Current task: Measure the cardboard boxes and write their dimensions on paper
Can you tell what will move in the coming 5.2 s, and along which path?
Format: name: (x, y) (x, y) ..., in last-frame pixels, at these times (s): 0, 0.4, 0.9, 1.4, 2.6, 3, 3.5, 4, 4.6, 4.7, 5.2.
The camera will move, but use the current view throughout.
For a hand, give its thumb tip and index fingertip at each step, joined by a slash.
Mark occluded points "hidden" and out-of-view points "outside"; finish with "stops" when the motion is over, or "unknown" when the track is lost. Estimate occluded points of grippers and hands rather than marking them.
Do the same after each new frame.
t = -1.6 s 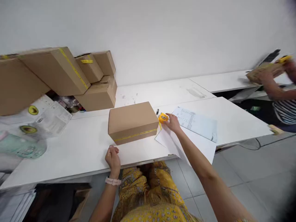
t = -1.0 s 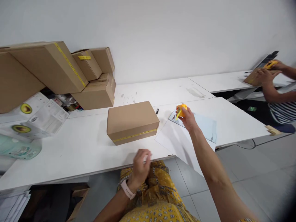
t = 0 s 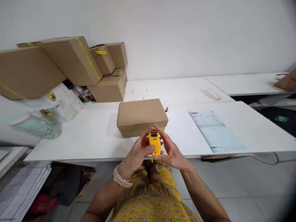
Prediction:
yellow tape measure: (155, 143) (138, 140) (129, 132) (101, 113) (105, 112) (105, 112) (105, 113) (119, 135) (145, 135) stops
left hand: (156, 147)/(156, 131) (144, 142)/(138, 132) (136, 139)/(130, 122) (106, 118)/(103, 109) (109, 116)/(106, 108) (109, 116)/(107, 108) (109, 115)/(108, 108) (125, 140)/(115, 128) (150, 139)/(147, 128) stops
right hand: (154, 160)/(155, 128) (144, 137)/(149, 143) (165, 117)/(173, 125) (164, 105)/(167, 111) (159, 107)/(157, 106) (158, 107)/(157, 105) (157, 108)/(157, 107) (158, 99)/(158, 97) (141, 101)/(139, 98) (141, 100)/(140, 97) (141, 100)/(141, 100)

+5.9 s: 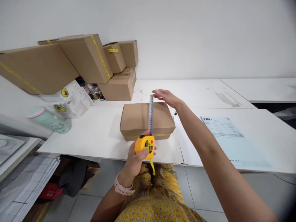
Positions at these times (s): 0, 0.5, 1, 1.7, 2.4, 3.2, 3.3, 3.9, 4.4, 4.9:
yellow tape measure: (145, 147) (114, 139) (124, 131) (149, 140) (149, 140) (144, 166) (147, 170) (143, 130) (134, 108) (132, 105)
cardboard box with yellow tape: (147, 120) (147, 120) (153, 112) (151, 108) (151, 108) (148, 116) stops
pen with black cap: (175, 114) (175, 114) (175, 114) (175, 114) (175, 114) (175, 114) (175, 114) (175, 114) (174, 117) (184, 106)
left hand: (149, 149)/(148, 133) (110, 141)/(117, 129) (129, 137)/(128, 120) (155, 147)/(153, 132) (154, 147)/(153, 132) (149, 178)/(151, 153) (151, 186)/(156, 158) (148, 134)/(143, 126) (139, 110)/(133, 106) (137, 107)/(130, 102)
right hand: (157, 93)/(156, 95) (171, 126)/(169, 117) (171, 95)/(172, 101) (167, 97)/(157, 90) (162, 97)/(154, 93) (170, 118)/(165, 113) (179, 113)/(171, 109) (161, 130)/(158, 126) (178, 113)/(180, 115) (184, 100)/(182, 103)

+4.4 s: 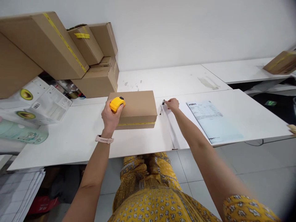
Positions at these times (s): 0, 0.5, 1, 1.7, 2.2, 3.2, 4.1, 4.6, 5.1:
yellow tape measure: (117, 104) (115, 101) (113, 99) stops
pen with black cap: (162, 107) (170, 95) (186, 129) (170, 133) (133, 141) (173, 137) (170, 113) (169, 107) (169, 108)
blank white paper sheet: (183, 128) (183, 128) (183, 130) (181, 144) (180, 142) (180, 142) (177, 140) stops
left hand: (123, 105)/(115, 102) (120, 102)/(112, 97) (124, 105)/(104, 91) (166, 147)/(163, 134) (141, 141)/(141, 145) (164, 150)/(164, 154) (169, 145)/(164, 128) (169, 141)/(165, 125) (165, 135)/(164, 124)
right hand: (165, 103)/(167, 104) (169, 89)/(168, 93) (175, 128)/(179, 124) (173, 134)/(168, 136) (199, 138)/(192, 135) (177, 129)/(171, 131) (159, 111)/(159, 115) (159, 110)/(160, 112) (159, 110)/(161, 112)

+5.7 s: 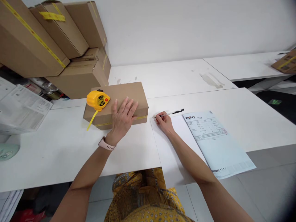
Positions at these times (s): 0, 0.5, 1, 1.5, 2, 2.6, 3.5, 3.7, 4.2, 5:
left hand: (137, 114)/(139, 102) (155, 135)/(155, 126) (155, 134)/(155, 126) (154, 133)/(155, 126) stops

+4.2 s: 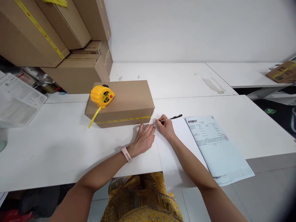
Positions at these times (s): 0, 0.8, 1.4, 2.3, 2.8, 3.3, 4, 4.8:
yellow tape measure: (102, 96) (102, 96) (102, 96) (102, 96) (102, 96) (102, 96) (102, 96) (100, 103)
cardboard box with yellow tape: (121, 103) (121, 103) (121, 103) (121, 103) (121, 103) (121, 103) (121, 103) (122, 114)
pen with black cap: (169, 119) (170, 119) (170, 119) (170, 118) (170, 118) (171, 118) (167, 126) (165, 190)
right hand: (156, 120)/(160, 123) (157, 120)/(160, 123) (157, 120)/(160, 123) (157, 120)/(161, 123) (158, 120)/(161, 122) (158, 120)/(162, 122) (169, 119)/(162, 115) (143, 113)/(145, 103)

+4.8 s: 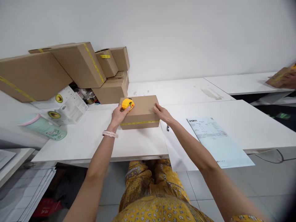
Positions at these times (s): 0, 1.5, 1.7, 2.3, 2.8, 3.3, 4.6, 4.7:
yellow tape measure: (128, 104) (109, 108) (103, 110) (108, 113) (109, 114) (119, 123) (152, 148) (151, 148)
cardboard box with yellow tape: (140, 112) (141, 119) stops
left hand: (131, 108)/(129, 108) (112, 110)/(111, 105) (105, 111)/(105, 106) (109, 114)/(108, 110) (110, 115)/(110, 110) (124, 130)/(118, 118) (163, 154)/(153, 135) (162, 155)/(152, 136)
right hand: (154, 107)/(155, 104) (167, 105)/(168, 105) (165, 110)/(166, 111) (161, 111)/(163, 111) (161, 111)/(163, 113) (155, 102)/(157, 102) (144, 102)/(147, 103) (144, 103)/(147, 103)

